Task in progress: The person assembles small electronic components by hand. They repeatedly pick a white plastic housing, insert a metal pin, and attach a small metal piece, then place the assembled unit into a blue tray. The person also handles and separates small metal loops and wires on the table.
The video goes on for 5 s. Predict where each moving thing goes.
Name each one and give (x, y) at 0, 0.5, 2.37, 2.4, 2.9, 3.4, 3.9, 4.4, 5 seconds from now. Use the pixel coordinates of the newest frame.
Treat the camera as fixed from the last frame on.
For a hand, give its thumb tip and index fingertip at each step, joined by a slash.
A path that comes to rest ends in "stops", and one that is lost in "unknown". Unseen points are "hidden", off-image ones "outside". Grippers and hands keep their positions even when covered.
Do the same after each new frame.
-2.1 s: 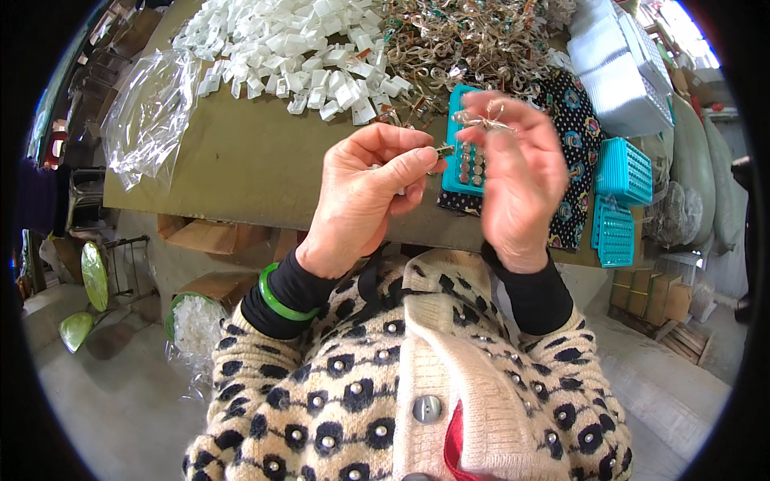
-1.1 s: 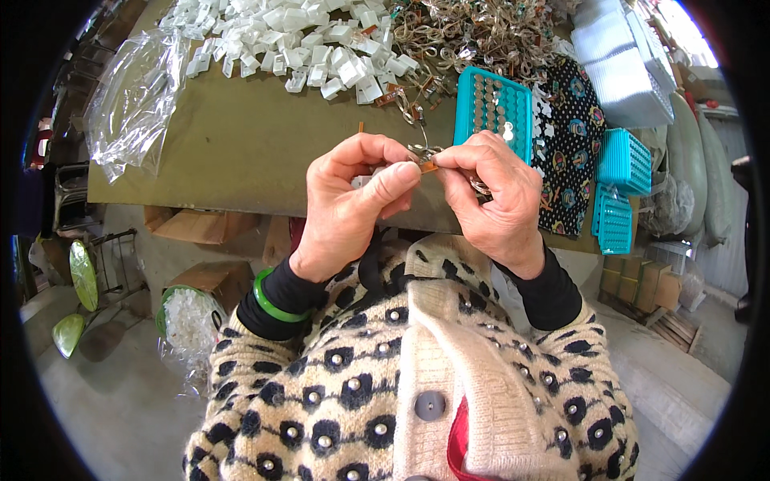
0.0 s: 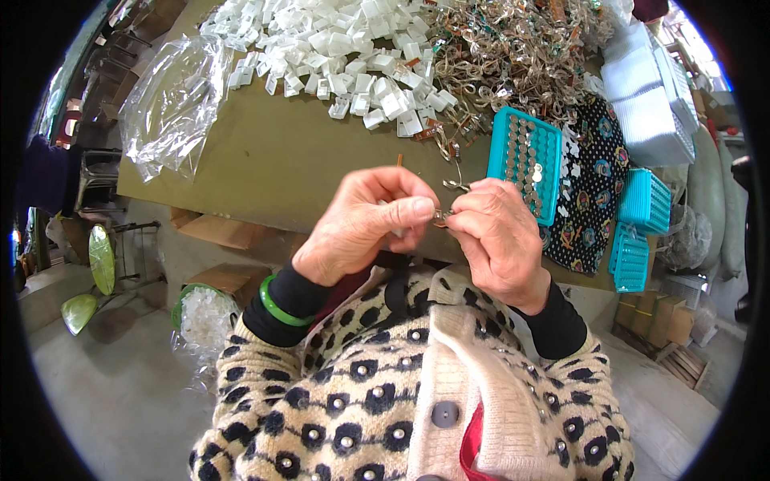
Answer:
small circuit board with coiled LED wire: (440, 220) (446, 214) (444, 176) (443, 176) (439, 179) (444, 174) (446, 184) (458, 218) (467, 212)
white hinged plastic housing: hidden (368, 121) (427, 163) (427, 163) (424, 164) (428, 163) (436, 163) (461, 208) (470, 205)
bunch of assembled white light units: hidden hidden (407, 206) (406, 206) (391, 200) (408, 208) (427, 208) (439, 207) (452, 205)
left hand: (424, 201)/(420, 197) (374, 128)/(368, 116) (423, 172)/(419, 173) (421, 172)/(417, 175) (427, 175)/(407, 146) (420, 164)/(424, 164) (429, 183)/(439, 166) (462, 223)/(460, 211) (472, 212)/(472, 200)
right hand: (457, 228)/(455, 219) (459, 221)/(457, 213) (460, 187)/(462, 185) (460, 187)/(459, 186) (451, 194)/(449, 190) (454, 190)/(463, 186) (491, 216)/(494, 200) (534, 167)/(539, 169) (540, 173)/(542, 172)

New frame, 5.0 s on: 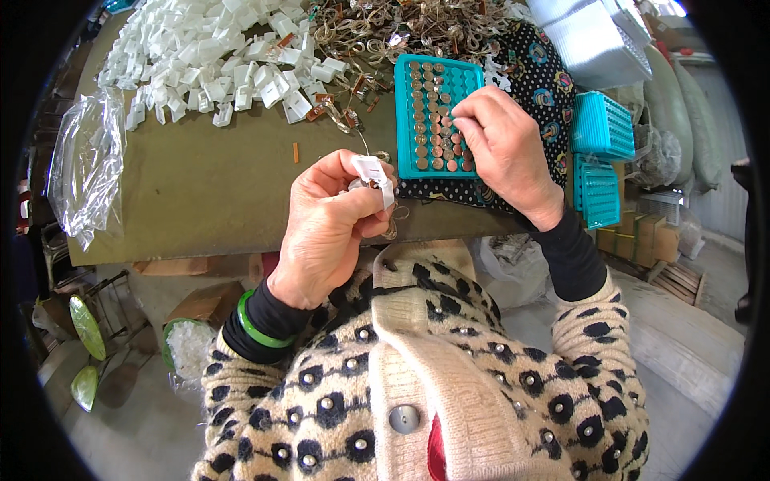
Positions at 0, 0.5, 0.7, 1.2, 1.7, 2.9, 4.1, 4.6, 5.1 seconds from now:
small circuit board with coiled LED wire: (375, 189) (389, 178) (393, 171) (415, 171) (422, 173) (386, 150) (403, 180) (393, 182) hidden
white hinged plastic housing: (377, 179) (386, 160) (390, 152) (418, 153) (423, 157) (385, 133) (408, 162) (397, 176) (379, 193)
bunch of assembled white light units: (356, 185) (350, 186) (348, 186) (373, 184) (376, 187) hidden (343, 203) (345, 202) hidden
silver button battery: hidden (466, 131) (462, 136) (422, 170) (433, 168) (392, 157) (407, 188) (401, 190) hidden
left hand: (382, 187)/(379, 173) (383, 190)/(387, 155) (389, 187)/(387, 150) (417, 185)/(414, 155) (422, 189)/(418, 156) (367, 157)/(376, 126) (387, 184)/(389, 159) (378, 189)/(377, 165) (351, 179)/(358, 171)
right hand: (465, 119)/(466, 118) (476, 135)/(474, 125) (469, 141)/(467, 130) (436, 171)/(436, 163) (441, 172)/(447, 164) (412, 144)/(413, 132) (421, 153)/(409, 118) (410, 153)/(409, 144) (354, 207)/(350, 162)

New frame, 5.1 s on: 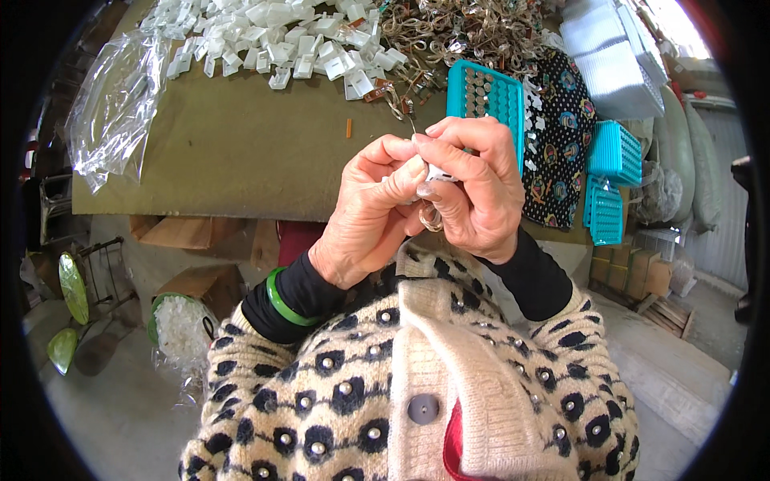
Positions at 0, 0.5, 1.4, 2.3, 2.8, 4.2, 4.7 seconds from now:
small circuit board with coiled LED wire: (377, 91) (377, 91) (377, 91) (377, 91) (377, 91) (384, 92) (409, 50)
small circuit board with bundled LED wire: (401, 105) (401, 105) (401, 105) (401, 105) (401, 105) hidden (384, 111)
small white plastic tab: hidden hidden (537, 169) (454, 177) (439, 175) hidden hidden
left hand: (414, 158)/(417, 153) (414, 172)/(408, 154) (436, 179)/(444, 158) (422, 170)/(439, 158) (412, 164)/(423, 158) (307, 110)/(309, 95) (366, 117)/(365, 102)
right hand: (412, 184)/(420, 141) (467, 209)/(471, 165) (537, 170)/(542, 169) (466, 176)/(463, 171) (446, 177)/(452, 170) (378, 98)/(395, 92) (422, 49)/(428, 55)

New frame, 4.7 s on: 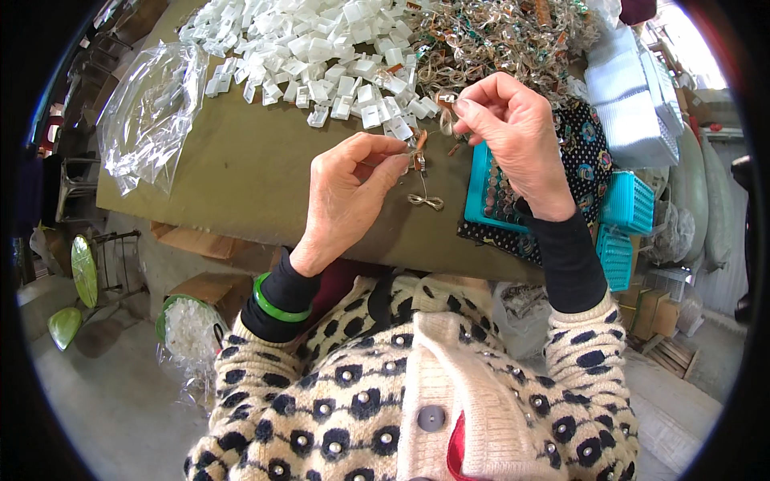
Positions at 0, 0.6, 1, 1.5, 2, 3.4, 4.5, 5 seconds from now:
small circuit board with coiled LED wire: (446, 103) (431, 152) (438, 171) (437, 206) (424, 223) (464, 143) (438, 200) (420, 196)
white hinged plastic housing: hidden hidden hidden hidden hidden (420, 199) (423, 182) (406, 174)
left hand: (401, 161)/(401, 147) (432, 162)/(431, 149) (409, 164)/(417, 166) (419, 187)/(422, 210) (401, 210)/(405, 227) (418, 212)/(423, 181) (418, 216)/(411, 183) (411, 207)/(398, 180)
right hand: (458, 103)/(462, 108) (446, 149)/(451, 147) (437, 181)/(446, 161) (452, 210)/(448, 205) (441, 233)/(443, 220) (474, 146)/(462, 141) (447, 204)/(450, 200) (439, 202)/(435, 197)

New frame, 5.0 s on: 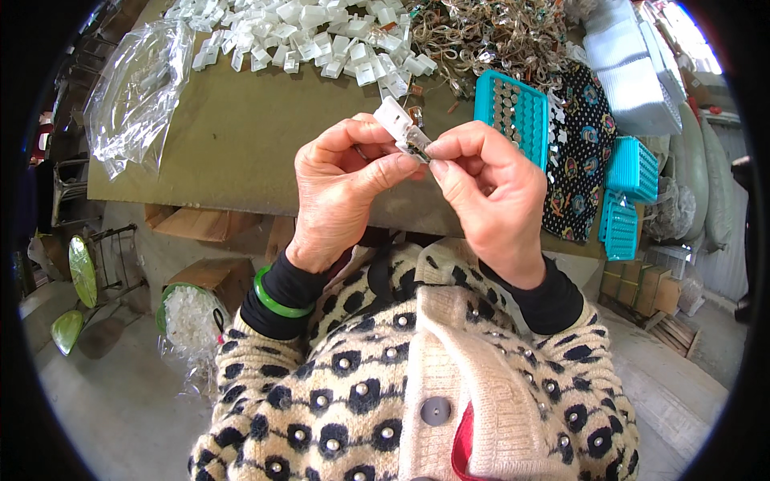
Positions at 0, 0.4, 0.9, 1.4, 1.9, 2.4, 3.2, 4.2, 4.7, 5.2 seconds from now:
small circuit board with coiled LED wire: (420, 150) (421, 155) (432, 146) (425, 143) (408, 138) (438, 171) (437, 162) (464, 142) (462, 147) (464, 151)
white hinged plastic housing: (403, 129) (410, 132) (421, 132) (410, 128) (392, 119) (434, 158) (440, 154) (466, 127) stops
silver button battery: hidden hidden hidden hidden hidden hidden (525, 100) (480, 142) (474, 141) (469, 149)
left hand: (410, 164)/(395, 135) (416, 167)/(403, 142) (418, 151)/(413, 139) (407, 139)/(406, 131) (396, 143)/(393, 113) (428, 183)/(427, 158) (441, 169)/(436, 151) (462, 157)/(460, 125) (465, 162)/(462, 133) (464, 164)/(461, 138)
right hand: (440, 157)/(436, 152) (434, 166)/(435, 155) (444, 160)/(455, 152) (432, 155)/(444, 153) (437, 154)/(426, 145) (441, 174)/(436, 164) (528, 102)/(528, 100) (493, 145)/(497, 133) (483, 158)/(483, 139) (474, 158)/(482, 148)

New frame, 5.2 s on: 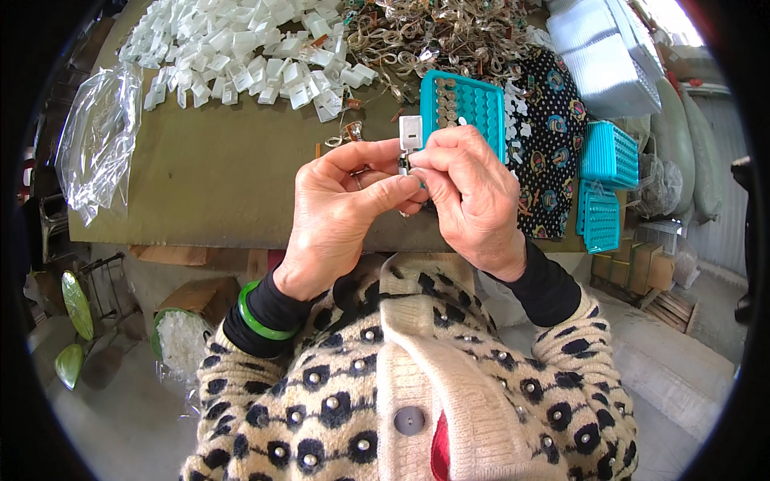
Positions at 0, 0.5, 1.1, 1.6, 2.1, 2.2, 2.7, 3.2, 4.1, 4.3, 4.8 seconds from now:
small circuit board with coiled LED wire: (407, 164) (409, 164) (420, 150) (411, 156) (404, 164) (404, 172) (381, 149) (411, 162) hidden hidden hidden
white hinged plastic housing: (410, 142) (407, 147) (421, 134) (412, 138) (409, 141) (407, 140) (385, 130) (419, 147) (414, 187) (404, 184) (396, 176)
silver button battery: hidden (457, 114) (456, 121) (423, 150) (409, 160) (410, 160) (414, 159) (417, 158) hidden hidden hidden
left hand: (407, 178)/(404, 149) (402, 162)/(400, 151) (401, 156)/(412, 129) (393, 159)/(403, 139) (389, 168)/(400, 146) (386, 167)/(397, 145) (373, 157)/(381, 138) (392, 160)/(405, 144) (388, 169)/(394, 176) (383, 165)/(388, 178) (379, 179)/(383, 153)
right hand: (418, 170)/(422, 160) (467, 126)/(463, 110) (464, 126)/(460, 113) (431, 148)/(428, 136) (417, 164)/(415, 150) (414, 166)/(406, 152) (403, 202)/(393, 162) (436, 126)/(426, 107) (393, 191)/(401, 157) (387, 191)/(394, 156) (523, 172)/(526, 164)

